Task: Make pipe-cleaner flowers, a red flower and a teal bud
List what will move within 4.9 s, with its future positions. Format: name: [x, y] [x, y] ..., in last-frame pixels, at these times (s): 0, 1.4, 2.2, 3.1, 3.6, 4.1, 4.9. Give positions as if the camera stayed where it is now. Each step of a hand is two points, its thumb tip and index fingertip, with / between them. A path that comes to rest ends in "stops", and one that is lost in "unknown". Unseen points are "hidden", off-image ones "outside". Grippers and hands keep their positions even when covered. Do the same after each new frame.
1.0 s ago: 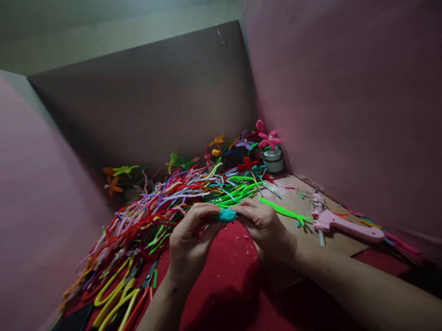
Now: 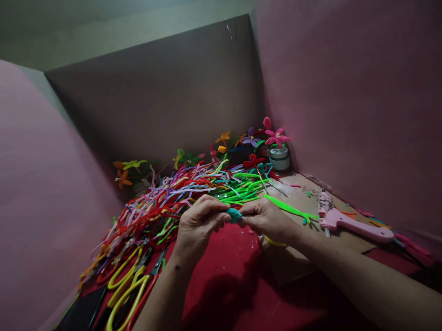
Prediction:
teal pipe-cleaner bud: [234, 215] [233, 222] [234, 222] [228, 219] [230, 212] [230, 217] [229, 224]
left hand: [229, 215]/[229, 211] [231, 214]/[226, 217] [232, 217]/[228, 218] [223, 213]/[219, 215] [214, 197]/[215, 203] [223, 203]/[224, 210] [224, 208]/[221, 216]
right hand: [237, 221]/[236, 228] [233, 217]/[243, 238] [232, 221]/[247, 237] [236, 226]/[227, 229] [238, 224]/[240, 231] [234, 227]/[239, 233] [233, 232]/[239, 241]

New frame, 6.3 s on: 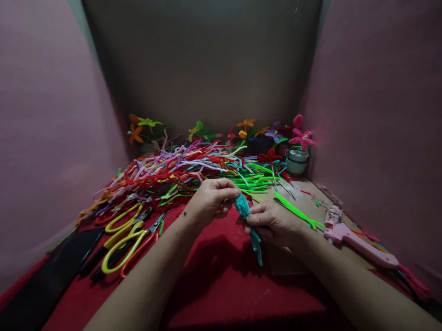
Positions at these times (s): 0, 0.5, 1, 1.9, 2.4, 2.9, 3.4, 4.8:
teal pipe-cleaner bud: [243, 207] [244, 202] [262, 182] [261, 183] [263, 180] [264, 181] [263, 184] [259, 184]
thin wooden stick: hidden hidden hidden [190, 205] [249, 202] [247, 203] [245, 205] [242, 223]
left hand: [243, 191]/[238, 195] [236, 181]/[232, 185] [218, 176]/[215, 170] [183, 215]/[187, 213] [243, 210]/[247, 212] [244, 210]/[246, 213] [246, 210]/[245, 213] [255, 208]/[257, 209]
right hand: [245, 220]/[247, 233] [247, 213]/[240, 219] [257, 189]/[253, 191] [257, 190]/[255, 193] [259, 187]/[262, 189] [256, 190]/[257, 191] [255, 191]/[258, 194] [254, 196]/[256, 201]

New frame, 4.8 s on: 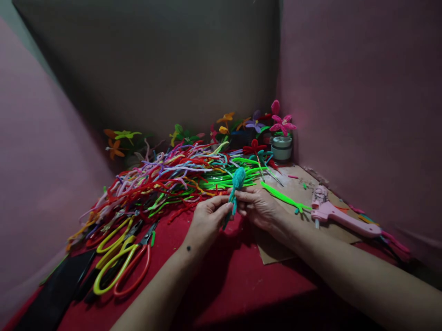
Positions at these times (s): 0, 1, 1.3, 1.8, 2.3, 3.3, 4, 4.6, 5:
teal pipe-cleaner bud: [238, 180] [235, 180] [235, 180] [236, 182] [243, 181] [241, 183] [238, 185] [217, 181] [233, 187]
thin wooden stick: [227, 222] [225, 233] [228, 234] hidden hidden hidden hidden hidden hidden
left hand: [236, 204]/[240, 205] [237, 205]/[237, 212] [239, 205]/[236, 212] [238, 200]/[238, 193] [234, 196]/[240, 192] [237, 201]/[237, 200] [234, 197]/[234, 200] [219, 195]/[217, 197] [231, 200]/[228, 204]
right hand: [233, 193]/[237, 197] [233, 191]/[242, 200] [235, 193]/[243, 200] [236, 193]/[237, 195] [236, 191]/[242, 202] [236, 191]/[240, 191] [231, 195]/[234, 195] [239, 181]/[239, 194] [235, 189]/[237, 172]

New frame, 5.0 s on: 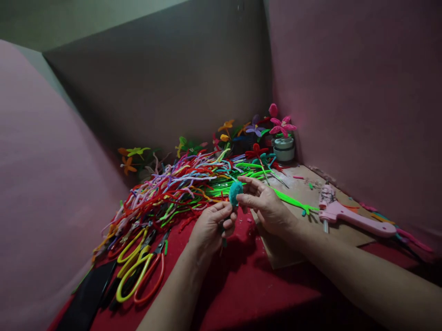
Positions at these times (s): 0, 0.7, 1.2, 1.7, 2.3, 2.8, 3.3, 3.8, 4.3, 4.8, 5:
teal pipe-cleaner bud: [235, 193] [243, 197] [214, 188] [214, 188] [232, 193] [215, 188] stops
small roll of clear tape: hidden hidden [270, 226] [270, 226] [270, 226] [270, 226] [268, 227] [229, 217] [226, 218] [237, 228] [234, 227]
left hand: [234, 207]/[233, 210] [242, 210]/[242, 218] [218, 199]/[217, 204] [217, 202]/[219, 206] [232, 206]/[229, 212] [218, 199]/[218, 202] stops
right hand: [237, 196]/[239, 179] [237, 195]/[237, 188] [246, 180]/[246, 183] [241, 188]/[244, 195] [240, 195]/[240, 201] [253, 179]/[253, 188] [272, 226]/[256, 207] [242, 216]/[231, 187] [237, 220]/[225, 191] [241, 217]/[234, 222] [232, 215]/[233, 225]

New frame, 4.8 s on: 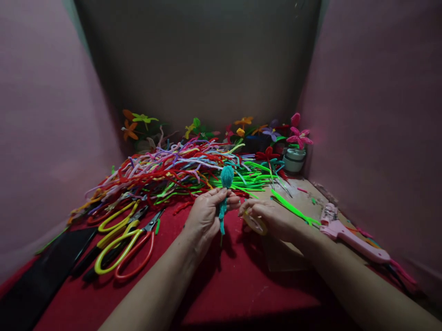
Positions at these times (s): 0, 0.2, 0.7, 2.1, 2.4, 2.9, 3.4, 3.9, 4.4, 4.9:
teal pipe-cleaner bud: [227, 178] [227, 178] [232, 183] [246, 185] [244, 187] [256, 197] [259, 192] [256, 189] [251, 183] [251, 184]
left hand: [229, 191]/[230, 192] [230, 192]/[230, 193] [233, 195]/[235, 194] [249, 197]/[247, 204] [241, 195]/[240, 203] [251, 205]/[245, 214] [251, 202]/[248, 197] [244, 203]/[251, 199] [246, 196]/[247, 196] [247, 197]/[244, 203]
right hand: [250, 213]/[242, 217] [243, 208]/[241, 219] [251, 199]/[252, 207] unknown

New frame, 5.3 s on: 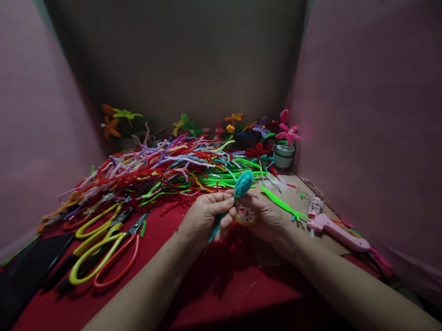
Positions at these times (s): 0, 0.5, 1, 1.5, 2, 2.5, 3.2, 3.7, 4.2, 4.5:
left hand: [236, 200]/[234, 212] [238, 203]/[239, 199] [230, 202]/[236, 199] [237, 200]/[235, 208] [233, 204]/[236, 200] [237, 200]/[238, 205] [238, 203]/[237, 200] [237, 200]/[236, 206] [240, 200]/[238, 210] [235, 205]/[237, 206]

